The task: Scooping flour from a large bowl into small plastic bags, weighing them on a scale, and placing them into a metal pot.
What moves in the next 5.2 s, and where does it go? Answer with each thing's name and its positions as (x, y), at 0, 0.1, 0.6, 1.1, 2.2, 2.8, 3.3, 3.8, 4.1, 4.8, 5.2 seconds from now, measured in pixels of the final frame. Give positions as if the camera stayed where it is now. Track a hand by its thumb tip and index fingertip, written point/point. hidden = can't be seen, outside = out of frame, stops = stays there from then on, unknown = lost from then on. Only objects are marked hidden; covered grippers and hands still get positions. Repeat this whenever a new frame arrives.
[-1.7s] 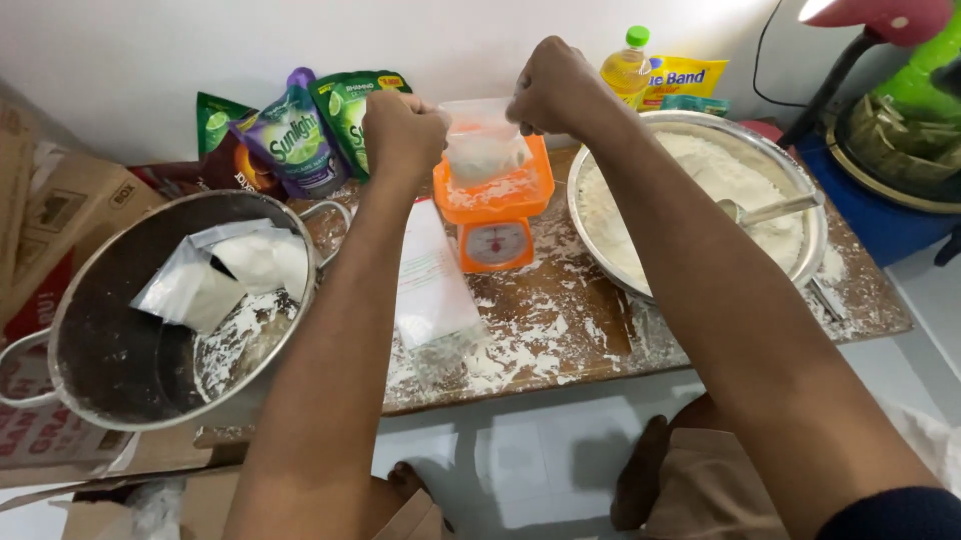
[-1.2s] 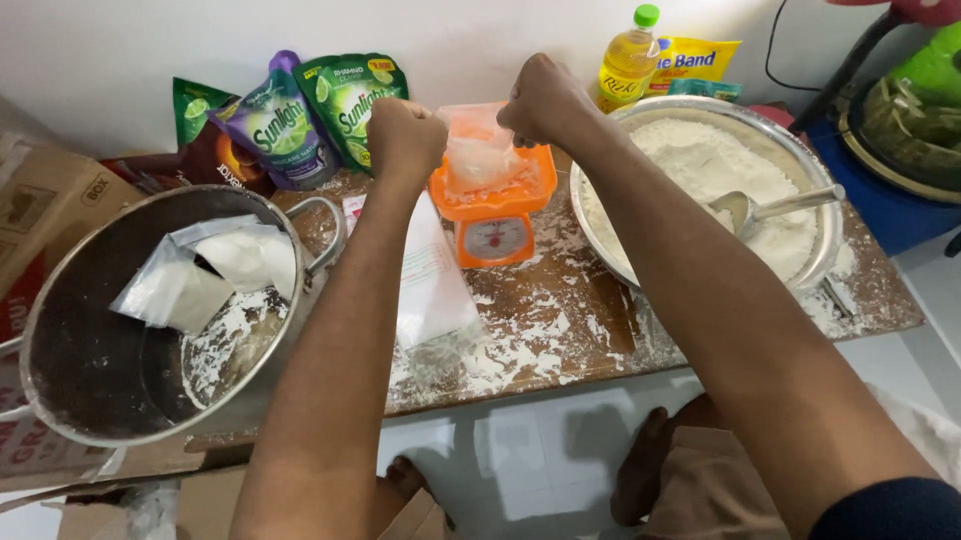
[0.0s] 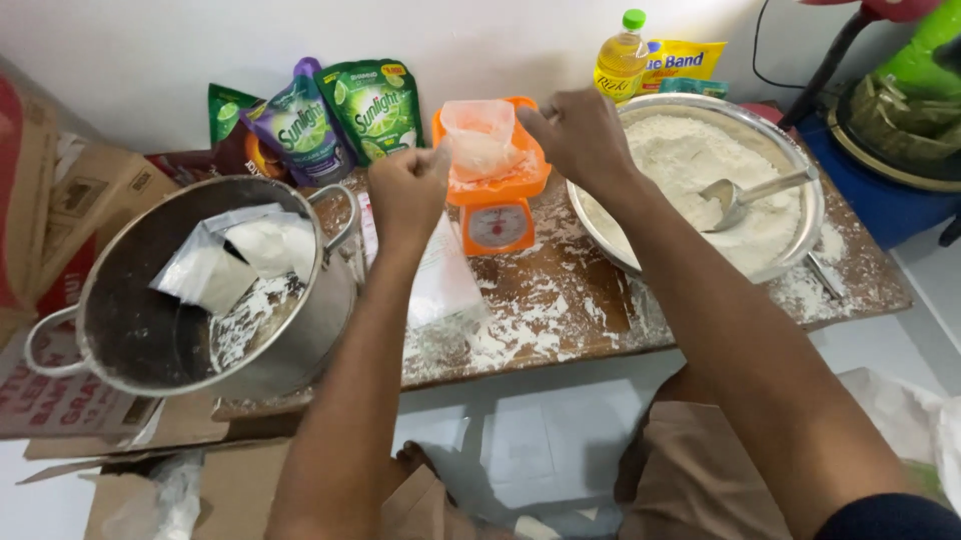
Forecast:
small clear plastic bag of flour: (479, 139) (479, 139) (479, 139) (479, 139) (479, 139) (479, 139) (479, 139) (491, 142) (488, 142) (541, 96) (652, 125)
left hand: (445, 151)/(438, 184) (449, 204)/(449, 231) (496, 353)/(505, 367) (487, 343)/(498, 365) (487, 340)/(499, 355) (485, 339)/(495, 351) (460, 192)/(470, 201) (470, 125)/(467, 144) (451, 127)/(467, 141) (520, 70)/(529, 100) (647, 91)/(654, 117)
right hand: (527, 115)/(554, 142) (544, 164)/(559, 178) (584, 312)/(583, 309) (591, 315)/(588, 318) (594, 317)/(597, 321) (597, 316)/(597, 317) (562, 156)/(575, 169) (528, 116)/(540, 127) (515, 111)/(527, 131) (585, 57)/(592, 79) (714, 88)/(715, 107)

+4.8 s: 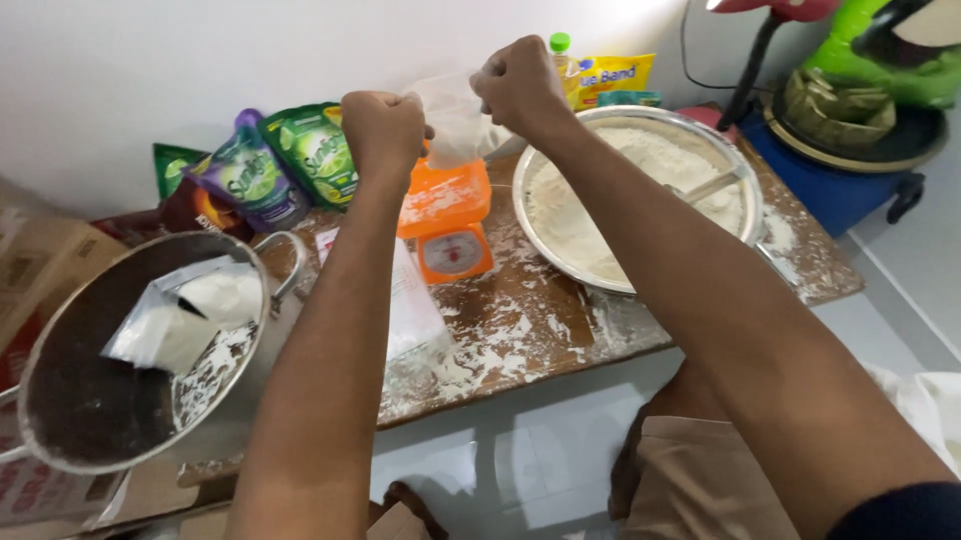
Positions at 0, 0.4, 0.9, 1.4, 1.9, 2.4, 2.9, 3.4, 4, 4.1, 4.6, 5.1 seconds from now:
small clear plastic bag of flour: (453, 121) (580, 136) (593, 213) (605, 218) (607, 217) (606, 213) (604, 215) (610, 217) (617, 226) (618, 228) (603, 230) (604, 232)
metal flour scoop: (695, 195) (695, 195) (695, 195) (691, 211) (697, 181) (644, 185) (663, 184) (705, 173) (655, 202) (653, 200) (635, 193) (641, 185)
left hand: (410, 105)/(422, 135) (540, 112)/(551, 137) (564, 199)/(570, 218) (572, 206)/(580, 228) (574, 206)/(581, 230) (569, 205)/(579, 228) (569, 205)/(579, 226) (579, 203)/(587, 221) (593, 216)/(597, 232) (594, 216)/(599, 233) (571, 213)/(574, 234) (576, 211)/(578, 234)
right hand: (478, 84)/(488, 105) (607, 102)/(611, 120) (624, 187)/(619, 205) (685, 189)/(696, 190) (707, 184)/(724, 182) (635, 184)/(653, 179) (670, 189)/(683, 178) (743, 166)/(739, 162) (689, 188)/(683, 192) (674, 186)/(680, 192) (635, 177)/(641, 159) (655, 181)/(674, 160)

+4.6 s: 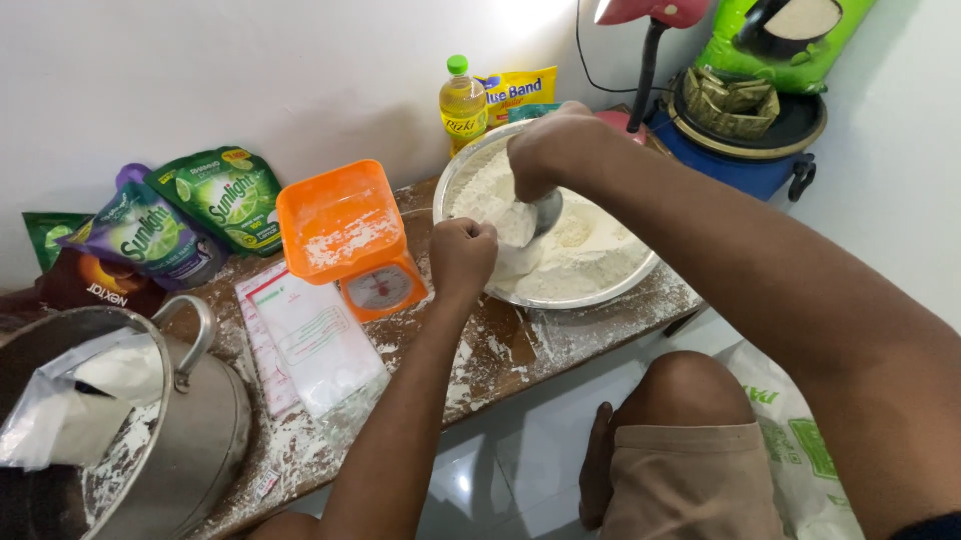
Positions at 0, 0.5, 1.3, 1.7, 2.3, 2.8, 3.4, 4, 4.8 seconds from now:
metal flour scoop: (538, 207) (533, 203) (612, 194) (590, 226) (617, 201) stops
left hand: (481, 233)/(486, 254) (487, 230)/(489, 254) (484, 234)/(492, 252) (482, 236)/(488, 253) (483, 240)/(483, 251) (492, 233)/(483, 248) (484, 236)/(480, 230) (477, 233)/(478, 214) (484, 226)/(483, 217)
right hand: (534, 192)/(542, 172) (547, 197)/(563, 175) (636, 186)/(651, 186) (581, 216)/(591, 205) (550, 211)/(547, 213) (527, 218)/(542, 217) (531, 211)/(529, 218) (530, 209)/(525, 196) (554, 197)/(541, 192)

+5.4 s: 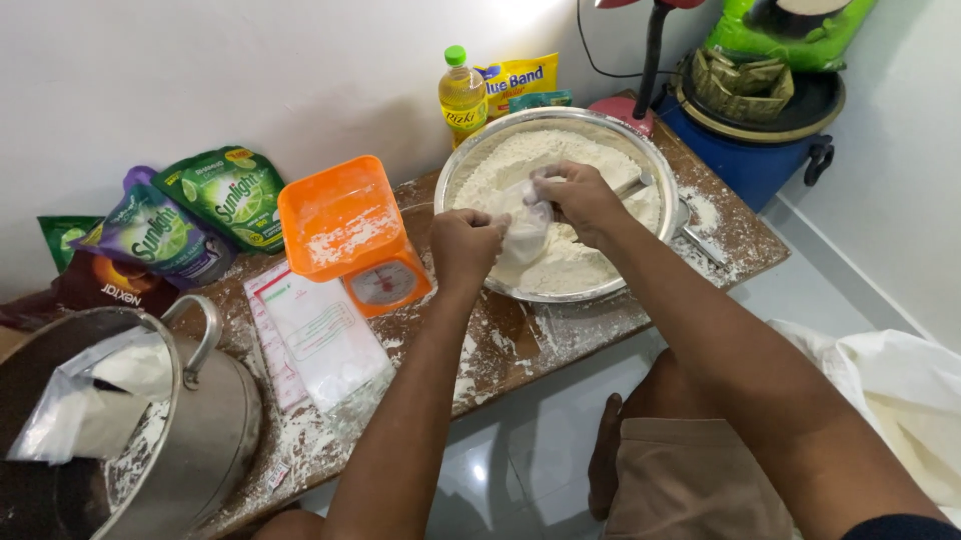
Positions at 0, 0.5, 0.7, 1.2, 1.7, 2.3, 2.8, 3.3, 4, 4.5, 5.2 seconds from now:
small clear plastic bag of flour: (524, 229) (520, 219) (521, 218) (523, 211) (512, 188) (322, 187) (315, 216) (319, 226) (317, 226) (320, 219) (320, 219)
left hand: (498, 226)/(489, 226) (503, 224)/(481, 210) (490, 223)/(480, 212) (483, 206)/(486, 202) (466, 180)/(474, 185) (240, 189)/(249, 207) (242, 224)/(250, 243) (252, 235)/(260, 241) (248, 234)/(250, 249) (228, 304)/(261, 343) (380, 429)/(392, 442)
right hand: (533, 177)/(533, 176) (525, 201)/(534, 184) (544, 190)/(541, 180) (556, 171)/(552, 189) (541, 143)/(545, 166) (327, 134)/(340, 149) (314, 172)/(322, 187) (323, 183)/(333, 199) (309, 194)/(327, 194) (334, 241)/(360, 241) (462, 416)/(452, 405)

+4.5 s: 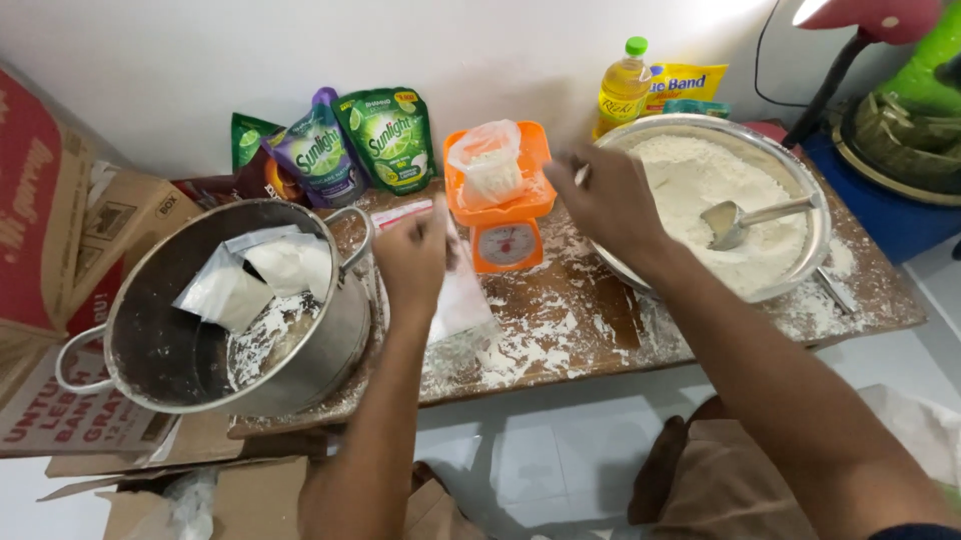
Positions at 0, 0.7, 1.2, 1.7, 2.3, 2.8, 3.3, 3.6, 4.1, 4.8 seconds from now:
small clear plastic bag of flour: (488, 162) (488, 162) (488, 162) (488, 162) (488, 162) (498, 161) (494, 158) (503, 135) (632, 116) (670, 214)
left hand: (439, 202)/(454, 244) (514, 357)/(522, 372) (518, 358)/(526, 370) (513, 370)/(518, 377) (497, 321)/(505, 335) (474, 148)/(455, 174) (468, 151)/(477, 152) (483, 112)/(487, 133) (625, 82)/(625, 107) (663, 196)/(661, 208)
right hand: (547, 169)/(560, 177) (586, 369)/(575, 358) (591, 368)/(584, 360) (588, 372)/(581, 364) (576, 310)/(590, 331) (523, 126)/(542, 142) (518, 131)/(520, 150) (533, 101)/(548, 132) (683, 73)/(686, 108) (713, 186)/(720, 215)

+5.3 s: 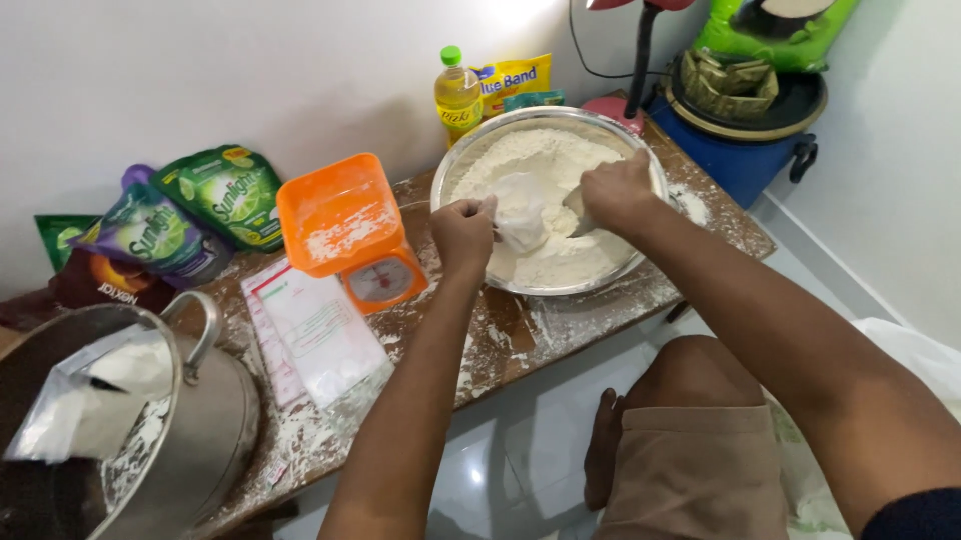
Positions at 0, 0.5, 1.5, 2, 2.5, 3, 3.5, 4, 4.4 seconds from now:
metal flour scoop: (586, 207) (594, 195) (586, 191) (586, 189) (599, 170) (555, 187) (535, 193) (520, 193) (516, 179)
right hand: (595, 202)/(603, 208) (606, 191)/(618, 183) (587, 194)/(601, 188) (601, 187)/(615, 183) (628, 164)/(630, 169) (575, 175)/(586, 170) (525, 184)/(526, 161) (499, 151)/(501, 139) (488, 132)/(502, 130)

